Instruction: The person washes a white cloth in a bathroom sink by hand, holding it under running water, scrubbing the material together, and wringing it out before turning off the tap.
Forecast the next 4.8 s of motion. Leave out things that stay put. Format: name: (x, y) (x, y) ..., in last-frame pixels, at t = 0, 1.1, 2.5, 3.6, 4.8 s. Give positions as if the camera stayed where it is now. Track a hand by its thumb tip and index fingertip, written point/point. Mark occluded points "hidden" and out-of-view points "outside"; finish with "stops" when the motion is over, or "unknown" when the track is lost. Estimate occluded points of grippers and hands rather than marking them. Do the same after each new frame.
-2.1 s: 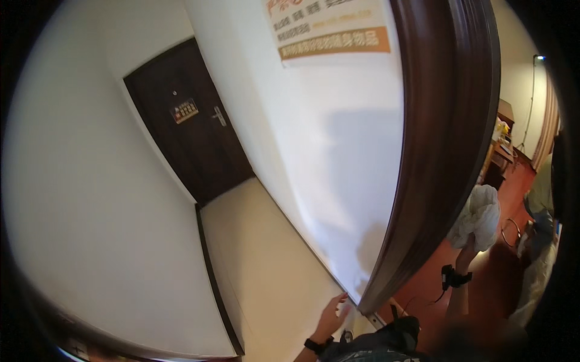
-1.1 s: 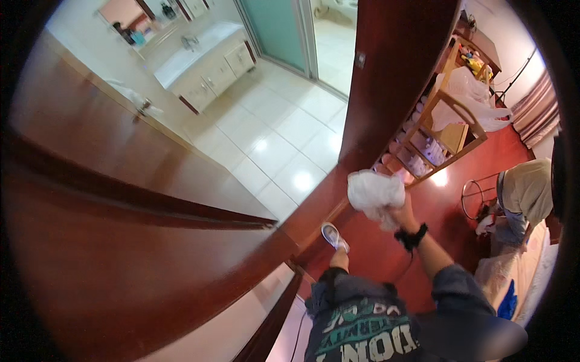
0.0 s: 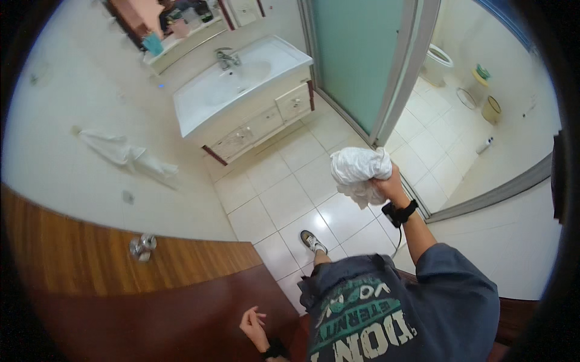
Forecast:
white cloth: (361, 172) (235, 67) (255, 101) (237, 94) (228, 89)
left hand: (250, 310)/(256, 308) (200, 91)/(204, 93) (225, 87)/(230, 88) (227, 90)/(223, 90) (194, 79)/(197, 78)
right hand: (368, 177)/(370, 160) (247, 60)/(239, 55) (260, 95)/(255, 92) (250, 92)/(253, 91) (254, 88)/(255, 88)

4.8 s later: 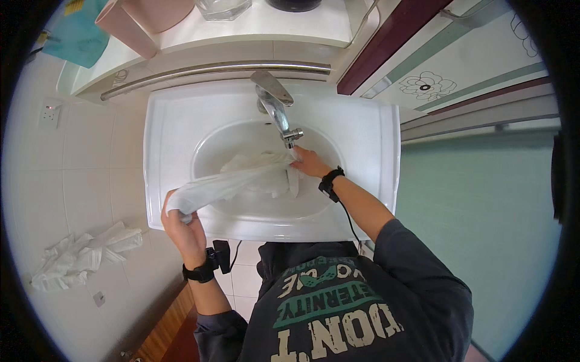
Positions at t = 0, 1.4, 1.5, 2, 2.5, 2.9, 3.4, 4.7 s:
white cloth: (246, 179) (269, 171) (269, 171) (284, 171) (238, 186) (266, 173) (251, 173) (293, 164)
left hand: (174, 201)/(182, 189) (259, 187)/(253, 172) (285, 183)/(279, 171) (245, 156)/(256, 157) (185, 185)/(201, 191) (211, 184)/(198, 174) (173, 181)/(167, 180) (258, 164)/(257, 167)
right hand: (293, 165)/(295, 157) (309, 163)/(305, 156) (317, 169)/(311, 160) (321, 177)/(314, 161) (279, 188)/(271, 164) (320, 169)/(321, 160) (301, 177)/(299, 165) (337, 171)/(334, 148)

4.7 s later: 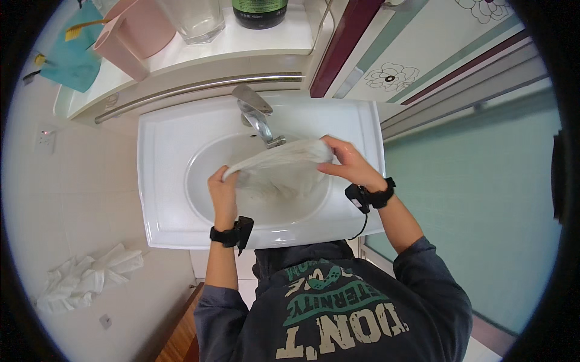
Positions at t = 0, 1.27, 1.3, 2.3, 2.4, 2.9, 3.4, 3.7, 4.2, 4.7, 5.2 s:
white cloth: (279, 169) (275, 182) (273, 183) (267, 177) (270, 183) (289, 179) (278, 177) (279, 174) (214, 202) (218, 214) (276, 176)
left hand: (246, 174)/(246, 176) (274, 203)/(261, 170) (275, 198)/(262, 167) (244, 179)/(251, 185) (252, 176)/(267, 175) (279, 170)/(276, 168) (264, 168)/(272, 167) (270, 160)/(267, 163) (204, 199)/(199, 197) (206, 209)/(204, 208) (267, 170)/(266, 167)
right hand: (321, 170)/(315, 149) (283, 192)/(267, 171) (283, 193)/(268, 171) (276, 184)/(269, 166) (279, 189)/(271, 169) (291, 166)/(285, 164) (287, 193)/(274, 163) (281, 187)/(278, 158) (265, 203)/(260, 187) (261, 184)/(262, 178) (280, 184)/(270, 164)

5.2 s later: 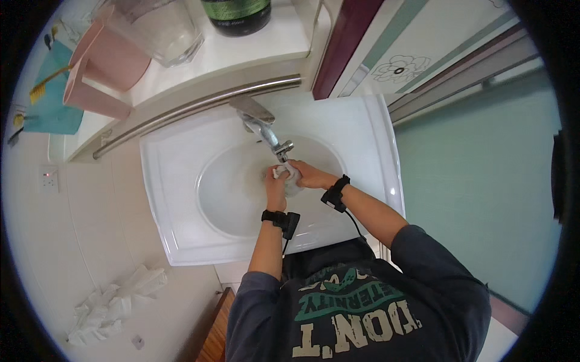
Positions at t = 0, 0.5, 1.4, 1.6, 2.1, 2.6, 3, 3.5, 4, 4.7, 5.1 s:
white cloth: (290, 177) (272, 176) (273, 173) (303, 168) (280, 176) (277, 176) (299, 175) (267, 188) (266, 190) (286, 189) (274, 190)
left hand: (280, 172)/(278, 169) (266, 177)/(257, 172) (265, 190)/(253, 177) (296, 181)/(288, 163) (274, 180)/(274, 185) (266, 194)/(255, 181) (291, 182)/(286, 170) (258, 199)/(256, 189) (244, 194)/(244, 188) (261, 178)/(265, 180) (250, 189)/(252, 191)
right hand: (295, 185)/(282, 165) (290, 180)/(287, 166) (298, 169)/(300, 157) (308, 172)/(309, 159) (298, 170)/(296, 166) (291, 172)/(290, 160) (312, 174)/(307, 164) (283, 183)/(275, 166) (289, 173)/(283, 167) (294, 168)/(296, 172) (283, 165)/(294, 162)

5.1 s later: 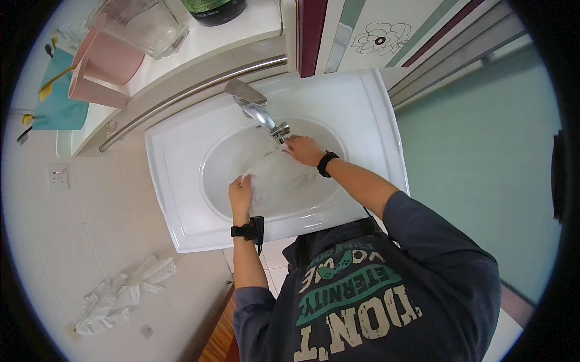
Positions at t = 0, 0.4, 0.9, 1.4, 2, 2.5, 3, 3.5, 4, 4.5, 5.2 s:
white cloth: (273, 176) (290, 161) (247, 175) (243, 179) (274, 172) (285, 162) (256, 170) (279, 159) (261, 168) (283, 159) (251, 173)
left hand: (248, 177)/(251, 178) (286, 162)/(282, 157) (228, 178)/(225, 175) (218, 181)/(214, 171) (244, 190)/(238, 175) (278, 167)/(275, 159) (228, 170)/(227, 169) (295, 172)/(289, 161) (223, 173)/(228, 172) (237, 169)/(242, 168) (193, 198)/(197, 189)
right hand: (281, 152)/(292, 149) (296, 160)/(291, 149) (277, 172)/(272, 154) (270, 172)/(270, 163) (294, 148)/(292, 144) (304, 161)/(298, 146) (277, 156)/(276, 145) (290, 158)/(280, 146) (284, 144)/(284, 142) (320, 147)/(319, 132) (291, 170)/(287, 151)

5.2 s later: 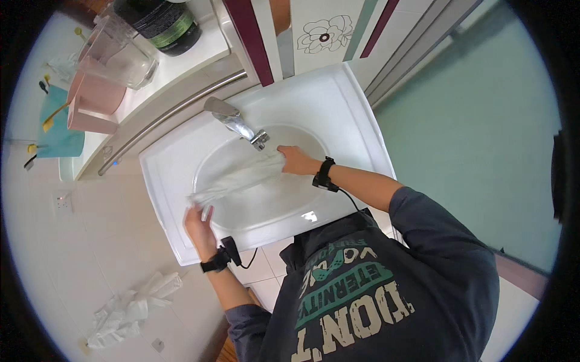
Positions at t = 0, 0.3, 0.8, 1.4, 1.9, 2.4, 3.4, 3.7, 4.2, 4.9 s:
white cloth: (240, 180) (264, 171) (268, 173) (270, 178) (256, 175) (253, 180) (259, 182) (262, 177) (262, 175) (255, 169)
left hand: (186, 206)/(190, 199) (247, 188)/(256, 187) (248, 170)/(256, 162) (266, 172)/(266, 167) (240, 175)/(244, 168) (235, 185)/(242, 178) (246, 175)/(253, 167) (251, 167)/(248, 163) (250, 174)/(245, 170) (243, 175)/(245, 173)
right hand: (279, 174)/(274, 156) (277, 175)/(267, 160) (293, 168)/(285, 139) (283, 189)/(264, 173) (280, 189)/(265, 158) (268, 174)/(261, 164) (277, 181)/(256, 156) (273, 188)/(268, 176) (283, 179)/(271, 165) (276, 141)/(270, 153)

